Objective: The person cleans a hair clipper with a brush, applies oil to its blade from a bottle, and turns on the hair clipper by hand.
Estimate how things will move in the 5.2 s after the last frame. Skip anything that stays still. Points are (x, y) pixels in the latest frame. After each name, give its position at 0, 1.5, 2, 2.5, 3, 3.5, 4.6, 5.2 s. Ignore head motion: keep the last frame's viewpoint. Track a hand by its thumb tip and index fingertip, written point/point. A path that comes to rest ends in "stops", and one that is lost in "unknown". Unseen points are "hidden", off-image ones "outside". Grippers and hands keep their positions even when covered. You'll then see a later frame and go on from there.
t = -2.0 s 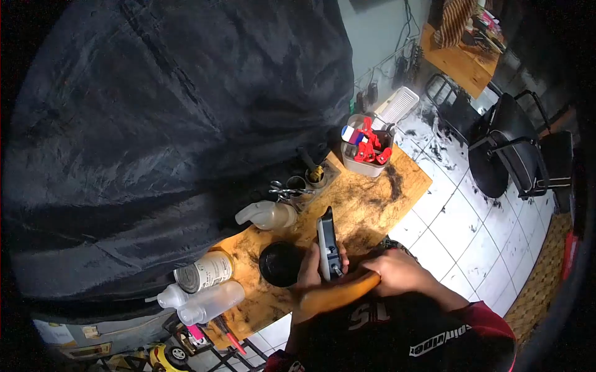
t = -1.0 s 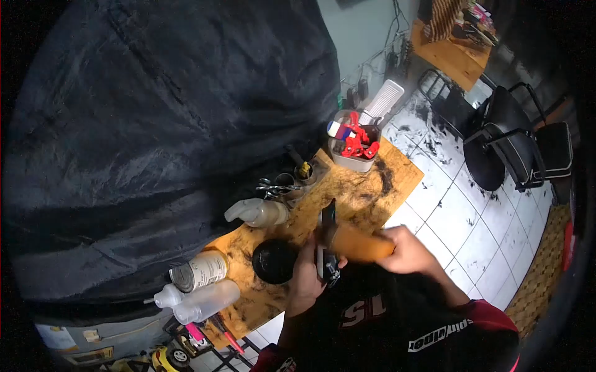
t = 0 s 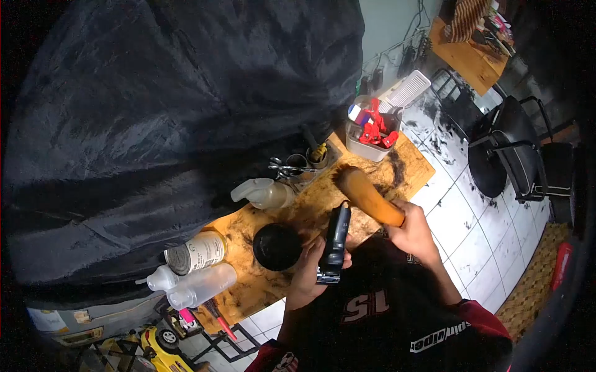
white and black hair clipper: (334, 244) (325, 234) (325, 233) (322, 242) (331, 246) (330, 249) (332, 229) (335, 226)
wooden brush: (369, 197) (340, 277) (352, 262) (359, 222) (368, 198) (356, 211) (344, 251) (350, 245)
left hand: (319, 238)/(340, 234) (309, 225)/(336, 219) (310, 222)/(334, 211) (316, 229)/(333, 218) (320, 232)/(337, 229) (318, 230)/(338, 233) (308, 230)/(331, 230) (324, 244)/(338, 231)
right hand: (389, 222)/(387, 209) (373, 272)/(369, 260) (380, 263)/(369, 251) (378, 242)/(377, 229) (386, 226)/(382, 210) (382, 236)/(375, 220) (376, 257)/(375, 244) (381, 254)/(375, 236)

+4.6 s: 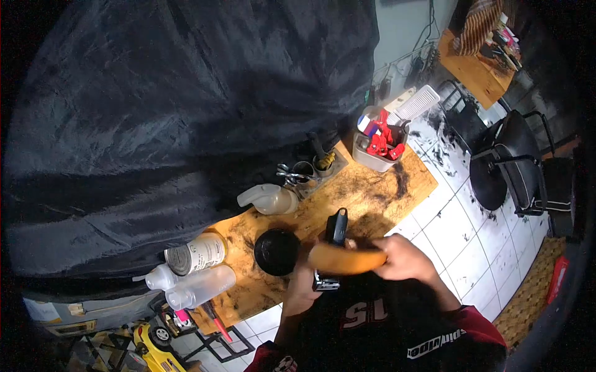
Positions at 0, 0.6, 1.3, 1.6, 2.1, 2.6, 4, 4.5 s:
white and black hair clipper: (334, 237) (338, 234) (335, 231) (329, 254) (336, 262) (309, 282) (352, 206) (350, 204)
wooden brush: (346, 259) (352, 253) (339, 250) (359, 225) (385, 211) (343, 252) (382, 247) (381, 245)
left hand: (311, 238)/(334, 238) (327, 252)/(341, 240) (319, 234)/(334, 228) (315, 234)/(333, 230) (321, 246)/(345, 242) (301, 265)/(320, 263) (336, 196)/(347, 191) (336, 190)/(350, 191)
right hand: (376, 267)/(376, 254) (381, 264)/(377, 246) (374, 259)/(362, 240) (384, 251)/(380, 223) (395, 247)/(401, 220) (352, 284)/(366, 257) (404, 261)/(405, 232) (404, 253)/(404, 226)

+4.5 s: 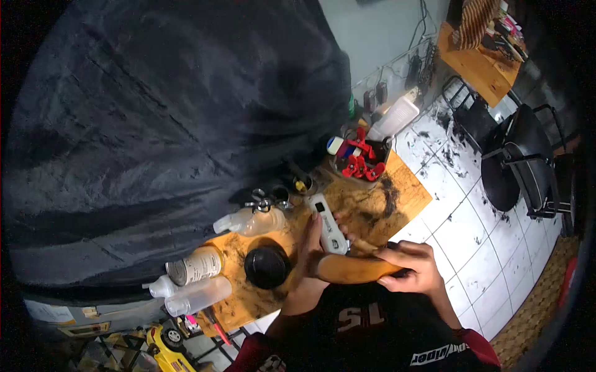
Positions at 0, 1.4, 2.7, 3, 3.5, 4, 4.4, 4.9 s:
white and black hair clipper: (328, 226) (337, 256) (331, 256) (318, 251) (330, 247) (360, 278) (355, 275) (336, 252)
wooden brush: (356, 269) (371, 208) (370, 197) (359, 230) (372, 215) (376, 214) (364, 225) (397, 213)
left hand: (313, 213)/(329, 212) (323, 233)/(346, 237) (320, 241)/(340, 230) (333, 254)/(319, 226) (337, 253)/(331, 228) (359, 280)/(366, 261) (353, 281)/(362, 265) (327, 264)/(317, 243)
right hand: (381, 278)/(381, 251) (381, 236)/(392, 211) (383, 227)/(390, 202) (380, 258)/(381, 233) (388, 247)/(389, 226) (367, 269)/(370, 239) (364, 278)/(363, 256) (362, 268)/(361, 249)

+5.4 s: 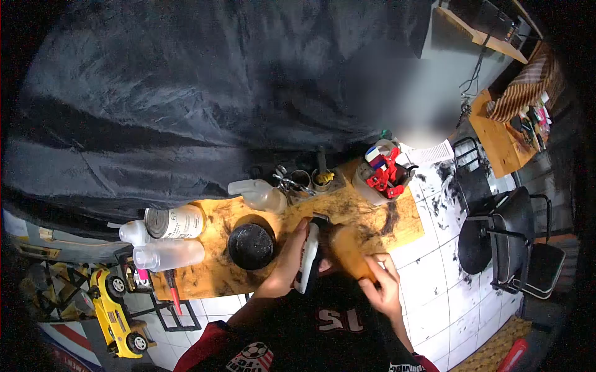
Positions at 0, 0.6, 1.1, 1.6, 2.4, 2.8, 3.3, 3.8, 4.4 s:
white and black hair clipper: (309, 254) (321, 261) (317, 250) (315, 248) (328, 275) (320, 269) (321, 265) (324, 255) (322, 253)
wooden brush: (352, 254) (367, 245) (374, 238) (379, 233) (364, 233) (359, 249) (366, 248) (377, 229) (373, 233)
left hand: (303, 220)/(324, 240) (327, 230)/(343, 252) (323, 225)/(332, 241) (304, 214)/(330, 229) (346, 277)/(350, 245) (342, 258)/(342, 228) (341, 261)/(339, 230) (344, 256)/(338, 223) (328, 240)/(331, 222)
right hand: (360, 279)/(364, 257) (372, 268)/(378, 248) (376, 267)/(382, 248) (378, 264)/(380, 244) (367, 262)/(370, 248) (365, 275)/(371, 258) (372, 271)/(379, 254) (375, 257)/(384, 239) (375, 257)/(381, 241)

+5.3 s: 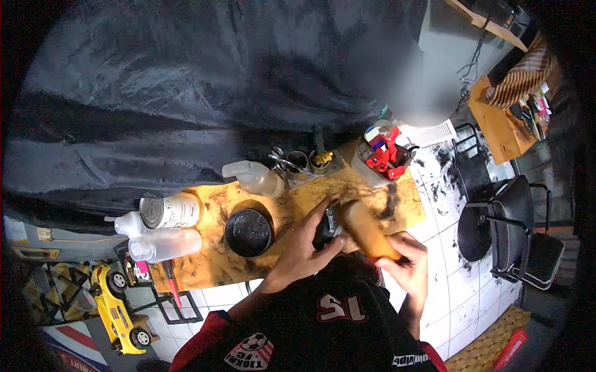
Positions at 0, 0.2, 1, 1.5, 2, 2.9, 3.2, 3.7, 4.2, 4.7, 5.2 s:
white and black hair clipper: (325, 229) (329, 225) (327, 224) (330, 232) (337, 235) (338, 234) (341, 240) (348, 244) (347, 248) (342, 255) (344, 256)
wooden brush: (368, 232) (377, 220) (369, 223) (377, 213) (379, 213) (380, 213) (380, 209) (388, 211) (382, 217) (362, 228) (359, 227)
left hand: (343, 236)/(334, 197) (345, 238)/(335, 194) (340, 232)/(332, 198) (337, 239)/(337, 219) (347, 249)/(344, 230) (349, 246)/(344, 222) (354, 250)/(347, 222) (359, 254)/(356, 226) (358, 263)/(356, 233) (354, 272)/(351, 251) (356, 274)/(351, 249)
right hand: (374, 264)/(384, 240) (378, 253)/(391, 232) (374, 255)/(382, 234) (378, 243)/(388, 227) (378, 244)/(389, 225) (378, 247)/(390, 227) (381, 240)/(391, 222) (387, 245)/(395, 225) (391, 248)/(391, 228) (380, 250)/(373, 234) (377, 249)/(369, 240)

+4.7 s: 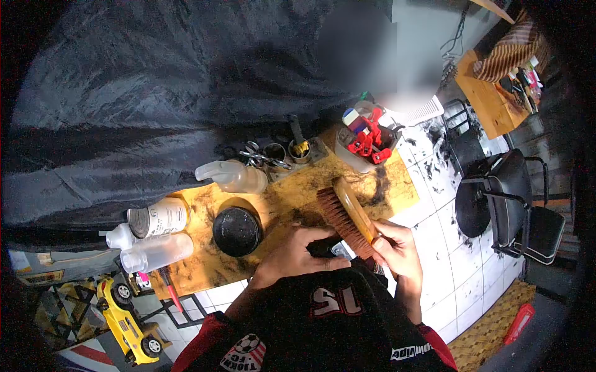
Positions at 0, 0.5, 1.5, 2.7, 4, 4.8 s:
white and black hair clipper: (332, 248) (333, 249) (321, 249) (326, 243) (326, 244) (325, 230)
wooden brush: (350, 218) (348, 217) (353, 231) (363, 206) (371, 200) (355, 181)
left hand: (345, 265)/(341, 243) (347, 267)/(340, 240) (335, 259)/(341, 224) (335, 237)/(333, 214) (336, 259)/(331, 230) (339, 235)/(340, 213)
right hand: (371, 240)/(363, 223) (368, 239)/(359, 229) (366, 258)/(373, 228) (366, 238)/(378, 215) (384, 239)/(386, 218) (402, 188)/(404, 181)

